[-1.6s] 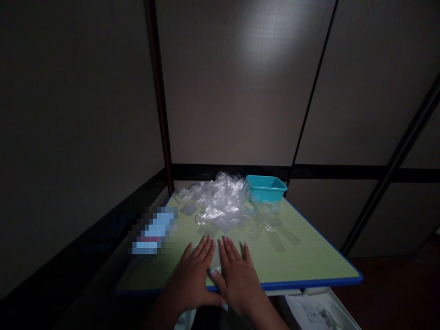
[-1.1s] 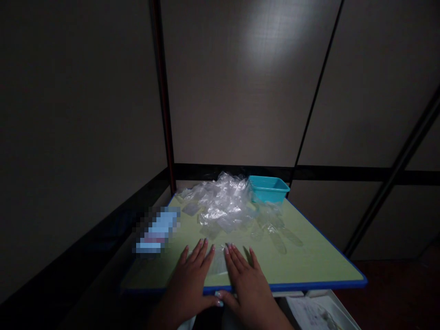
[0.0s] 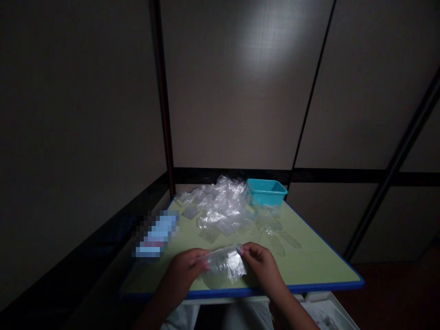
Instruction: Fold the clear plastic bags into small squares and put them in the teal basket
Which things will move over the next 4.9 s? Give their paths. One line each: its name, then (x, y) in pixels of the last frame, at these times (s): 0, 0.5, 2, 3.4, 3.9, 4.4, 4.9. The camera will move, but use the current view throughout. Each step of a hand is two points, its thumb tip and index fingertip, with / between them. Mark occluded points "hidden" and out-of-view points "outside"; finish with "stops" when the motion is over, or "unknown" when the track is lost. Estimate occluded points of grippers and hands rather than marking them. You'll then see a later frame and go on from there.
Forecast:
clear plastic bag: (225, 262) (234, 262) (241, 264) (232, 264) (224, 262) (222, 261) (220, 263)
left hand: (206, 260)/(212, 253) (219, 264)/(223, 249) (263, 307)/(234, 245) (235, 294)/(230, 250) (222, 306)/(223, 267) (221, 306)/(223, 270) (217, 299)/(218, 263)
right hand: (237, 249)/(237, 253) (246, 245)/(248, 241) (246, 248)/(249, 244) (239, 261)/(237, 242) (239, 265)/(231, 240) (228, 265)/(218, 247) (226, 268)/(214, 250)

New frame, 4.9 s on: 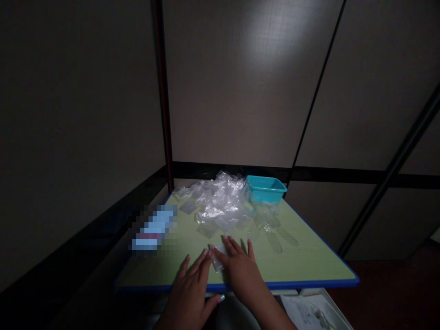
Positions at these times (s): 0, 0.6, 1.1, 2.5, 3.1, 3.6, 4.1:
clear plastic bag: (218, 258) (218, 257) (218, 257) (228, 260) (227, 258) (222, 257) (217, 257)
left hand: (214, 293)/(216, 258) (211, 288)/(217, 263) (212, 287)/(218, 265) (225, 285)/(230, 253) (221, 267)/(231, 248) (214, 260)/(221, 243) (213, 267)/(220, 243)
right hand: (224, 263)/(212, 245) (219, 264)/(210, 250) (218, 264)/(210, 250) (223, 308)/(218, 264) (221, 313)/(218, 269) (223, 309)/(222, 260) (216, 269)/(217, 244)

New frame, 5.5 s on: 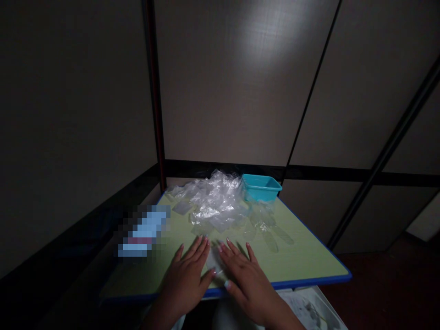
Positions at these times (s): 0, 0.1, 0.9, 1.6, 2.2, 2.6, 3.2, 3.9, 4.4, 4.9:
clear plastic bag: (214, 262) (212, 262) (211, 259) (217, 261) (216, 265) (215, 261) (219, 262) (218, 264) (218, 264) (223, 259)
left hand: (212, 270)/(212, 244) (212, 270)/(212, 244) (209, 271)/(211, 244) (209, 272)/(220, 251) (212, 272)/(221, 254) (211, 272)/(219, 253) (213, 282)/(224, 261) (215, 286)/(225, 264) (211, 281)/(221, 263) (224, 241)/(223, 233)
right hand: (223, 285)/(219, 250) (219, 286)/(214, 251) (214, 268)/(214, 242) (219, 270)/(221, 237) (221, 299)/(217, 258) (215, 273)/(214, 244) (246, 224)/(237, 224) (236, 229)/(230, 232) (224, 246)/(221, 249) (232, 243)/(230, 250)

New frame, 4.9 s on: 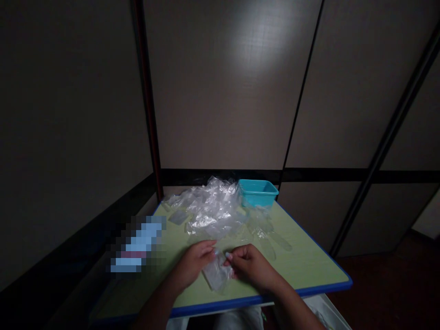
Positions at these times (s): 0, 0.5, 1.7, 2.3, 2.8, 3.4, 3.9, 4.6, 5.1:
clear plastic bag: (218, 270) (240, 239) (281, 221) (279, 193) (257, 184) (249, 192) (252, 196) hidden hidden
left hand: (218, 252)/(219, 242) (237, 234)/(233, 239) unknown
right hand: (227, 254)/(225, 260) (248, 235)/(247, 234) (288, 224)/(290, 232) (284, 196)/(284, 200) (260, 179)/(260, 180) (248, 191)/(249, 193) (245, 193)/(246, 194) (250, 180)/(252, 179) (248, 216)/(250, 213)

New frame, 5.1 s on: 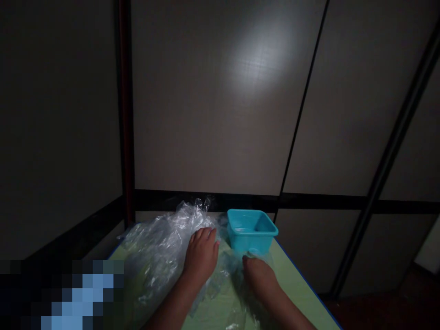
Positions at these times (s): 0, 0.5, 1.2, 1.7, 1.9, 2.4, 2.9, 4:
clear plastic glove: (249, 286) (197, 290) (198, 286) (207, 282) (208, 287) (210, 309) (220, 315) outside
left hand: (216, 241)/(219, 232) (198, 257)/(195, 259) (187, 253)/(190, 257) (193, 262)/(190, 267) (191, 259)/(185, 266) (179, 255)/(188, 255) (200, 274)/(202, 265) outside/(231, 293)
right hand: (238, 264)/(240, 258) (196, 268)/(201, 269) (213, 248)/(210, 244) (223, 243)/(223, 239) (221, 244)/(221, 240) (246, 286)/(236, 269) outside/(254, 297) outside/(264, 319)

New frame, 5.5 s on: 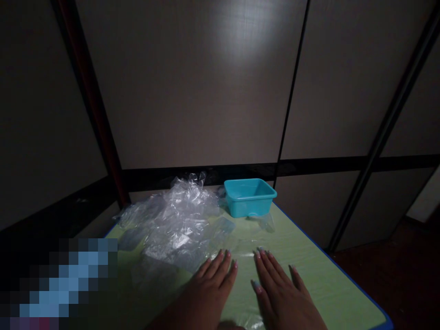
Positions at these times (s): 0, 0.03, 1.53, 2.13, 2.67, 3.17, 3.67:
clear plastic glove: (242, 280) (242, 279) (242, 288) (242, 286) (250, 280) (253, 286) (240, 291)
left hand: (240, 325)/(238, 266) (240, 327)/(235, 264) (240, 269)/(234, 240) (243, 265)/(238, 241) (251, 294)/(242, 246) (256, 328)/(251, 256) (239, 274)/(237, 239)

